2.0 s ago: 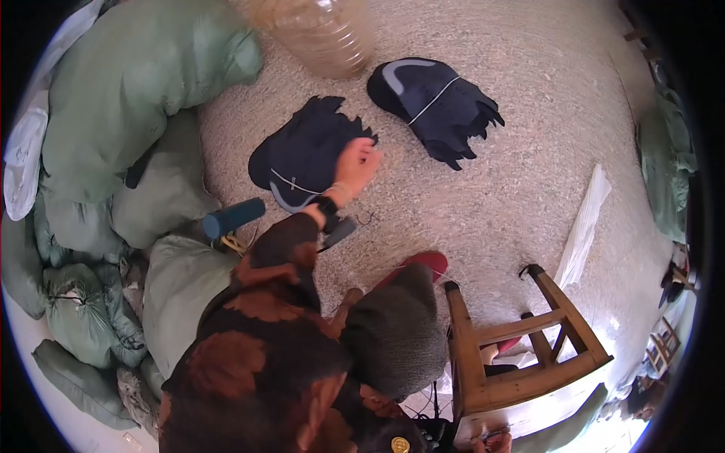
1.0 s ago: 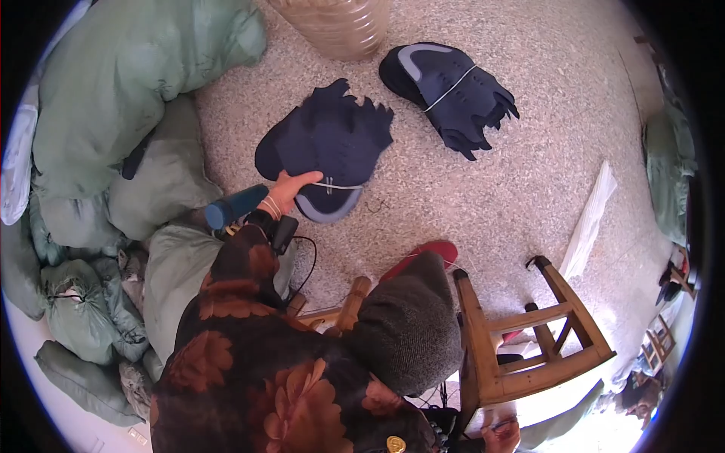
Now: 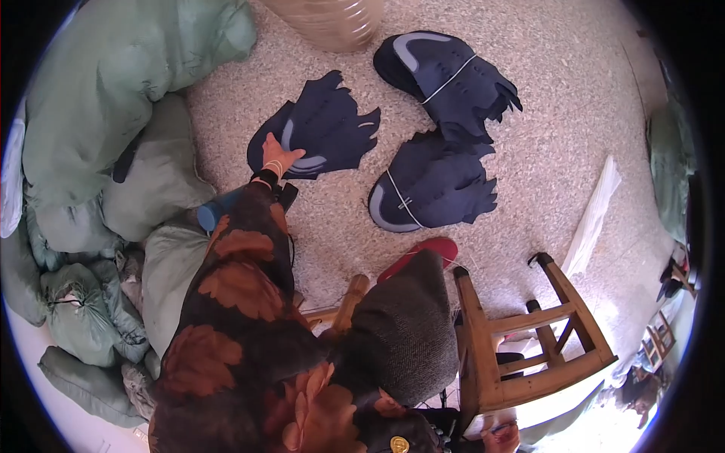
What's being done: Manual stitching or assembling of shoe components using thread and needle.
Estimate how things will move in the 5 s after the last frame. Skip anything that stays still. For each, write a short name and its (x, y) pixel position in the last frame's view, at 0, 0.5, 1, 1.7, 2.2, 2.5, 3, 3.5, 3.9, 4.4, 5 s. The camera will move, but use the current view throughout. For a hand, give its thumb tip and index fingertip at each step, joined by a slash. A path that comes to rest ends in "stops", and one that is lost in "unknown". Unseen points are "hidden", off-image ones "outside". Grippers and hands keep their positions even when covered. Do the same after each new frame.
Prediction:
loose stack of navy shoe uppers: (317, 130) (350, 140) (355, 169) (449, 194) (440, 192) stops
single navy shoe upper: hidden hidden hidden hidden (439, 165) (449, 171) (450, 175) (449, 177) (474, 204) (564, 414) (532, 374)
left hand: (303, 152)/(270, 134) (324, 160)/(311, 156) (334, 164)/(342, 153) (410, 199)/(400, 178) (378, 167)/(370, 149) (407, 170)/(396, 163) (423, 161)/(414, 146) (434, 141)/(425, 123) (475, 172)/(459, 164) (568, 434)/(571, 422) (528, 367)/(566, 348)
right hand: (483, 432)/(500, 422) (488, 421)/(501, 415) (483, 424)/(498, 425) (478, 427)/(495, 431) (476, 425)/(494, 428) (478, 426)/(495, 430) (477, 424)/(494, 430) (474, 427)/(492, 430) (484, 420)/(494, 420) (467, 450)/(470, 447) (470, 444)/(486, 439)

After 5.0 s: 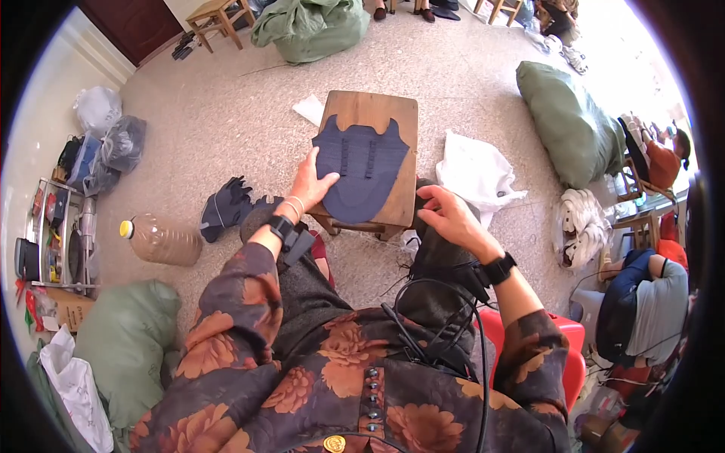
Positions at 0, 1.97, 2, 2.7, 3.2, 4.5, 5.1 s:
bunch of black cords: (444, 274) (444, 266) (442, 264) (402, 245) (383, 218) (438, 263) (438, 262)
single black cord: hidden hidden hidden hidden (296, 188) (485, 231) (425, 213)
left hand: (335, 176)/(318, 148) (408, 258)/(416, 249) (408, 256)/(416, 247) (350, 241)/(346, 239) (274, 182)/(287, 193) (410, 253)/(408, 250) (413, 192)/(426, 207)
right hand: (422, 214)/(422, 195) (472, 260)/(472, 256) (471, 260)/(472, 256) (426, 259)/(425, 252) (426, 246)/(427, 244) (494, 193)/(481, 192) (438, 225)/(433, 226)

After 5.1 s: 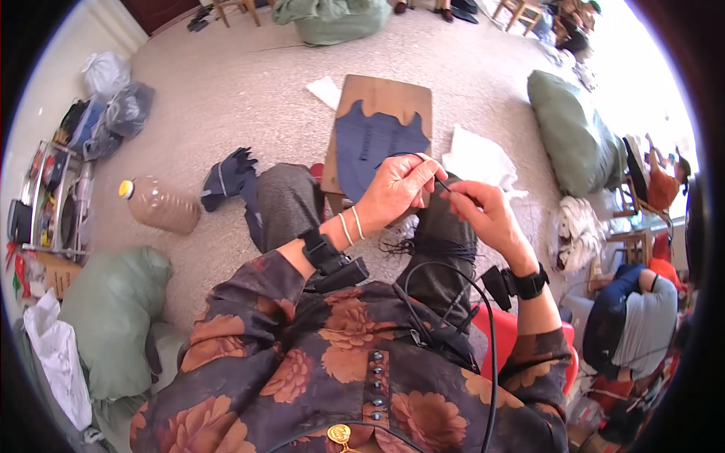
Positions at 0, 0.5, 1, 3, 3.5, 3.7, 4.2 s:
loose stack of navy shoe uppers: (252, 210) (252, 210) (252, 210) (252, 210) (252, 210) (252, 210) (235, 190)
single black cord: (442, 185) (384, 152) (389, 172) (331, 238) (347, 245) (400, 226) hidden
left hand: (433, 162)/(443, 179) (274, 116)/(288, 122) (255, 153)/(267, 159) (234, 238)/(239, 245) (284, 257)/(288, 263) (289, 265)/(291, 268) (255, 219)/(241, 223)
right hand: (454, 197)/(447, 199) (505, 201)/(497, 204) (549, 198)/(539, 203) (419, 165)/(419, 177) (413, 129)/(410, 129) (406, 132)/(408, 130) (402, 138)/(400, 135)

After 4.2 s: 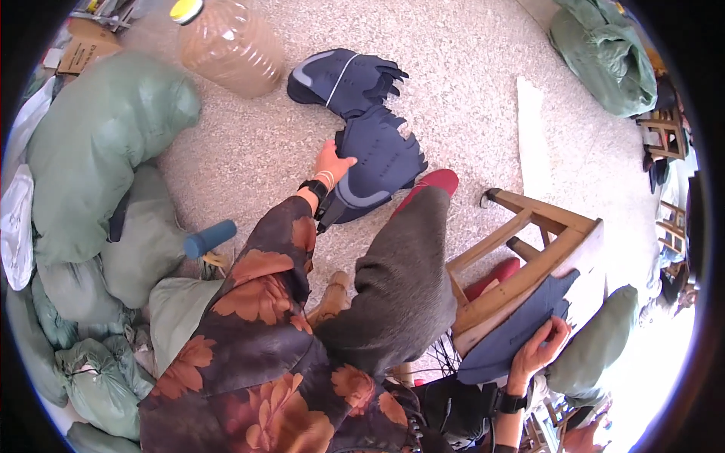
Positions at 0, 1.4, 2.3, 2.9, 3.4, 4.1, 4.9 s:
loose stack of navy shoe uppers: (374, 164) (386, 164) (411, 199) (396, 153) (402, 151) stops
single black cord: hidden (455, 376) (457, 376) (459, 375) (457, 377) (461, 376) (477, 378)
left hand: (353, 158)/(333, 141) (359, 177)/(357, 168) (395, 228)/(400, 221) (383, 157)/(382, 144) (346, 187)/(343, 186) (357, 196)/(354, 197) (464, 336)/(470, 335)
right hand: (550, 325)/(553, 320) (557, 337)/(559, 333) (562, 332)/(564, 327) (561, 334)/(565, 329) (561, 333)/(564, 328) (561, 333)/(564, 329) (538, 382)/(536, 372)

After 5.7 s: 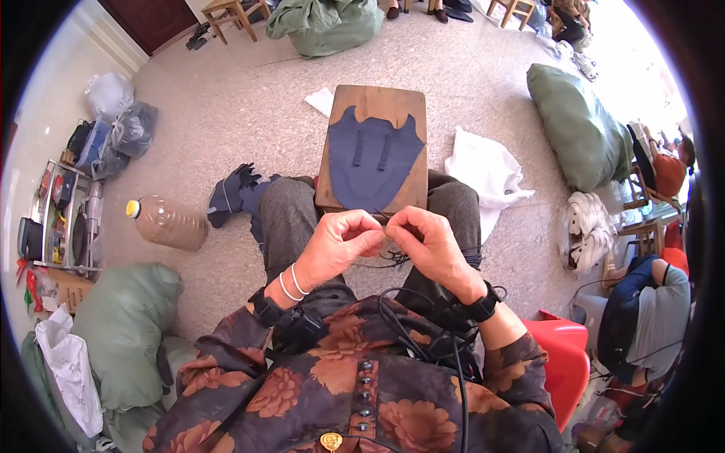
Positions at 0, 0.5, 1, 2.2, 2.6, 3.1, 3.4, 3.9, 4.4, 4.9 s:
single black cord: (386, 226) (399, 204) (388, 264) (374, 266) (369, 267) (368, 269) (368, 258) stops
small metal needle: (383, 230) (373, 225) (363, 219) (379, 229) stops
left hand: (381, 234)/(382, 238) (383, 222)/(395, 217) (358, 203)/(367, 215) (370, 231)/(374, 232) (369, 227)/(376, 233) (370, 229)/(373, 231) (370, 229)/(373, 232) (364, 225)/(368, 230) (365, 226)/(368, 230) (369, 232)/(370, 234)
right hand: (389, 231)/(393, 231) (402, 210)/(405, 210) (414, 204)/(409, 200) (391, 232)/(391, 226) (392, 234)/(391, 227) (387, 236)/(388, 231) (388, 231)/(389, 226) (388, 231)/(390, 226) (385, 231)/(386, 229) (384, 232)/(381, 232)

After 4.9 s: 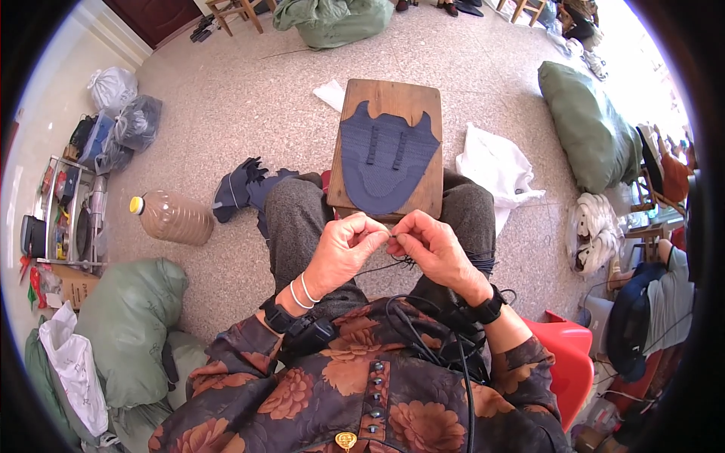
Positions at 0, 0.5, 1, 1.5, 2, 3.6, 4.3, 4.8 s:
single black cord: (383, 267) (384, 267) (393, 262) (416, 254) (372, 245) (391, 272) stops
small metal needle: (391, 234) (391, 233) (413, 197) (398, 200) (380, 204) (383, 216) stops
left hand: (385, 236)/(386, 238) (385, 234)/(385, 237) (362, 265)/(372, 269) (350, 251)/(358, 255) (395, 247)/(398, 253) (353, 244)/(365, 228) (358, 254)/(366, 245) (360, 248)/(369, 242)
right hand: (400, 236)/(397, 236) (399, 235)/(398, 234) (427, 203)/(423, 203) (512, 191)/(505, 184) (391, 233)/(387, 226) (391, 243)/(390, 240) stops

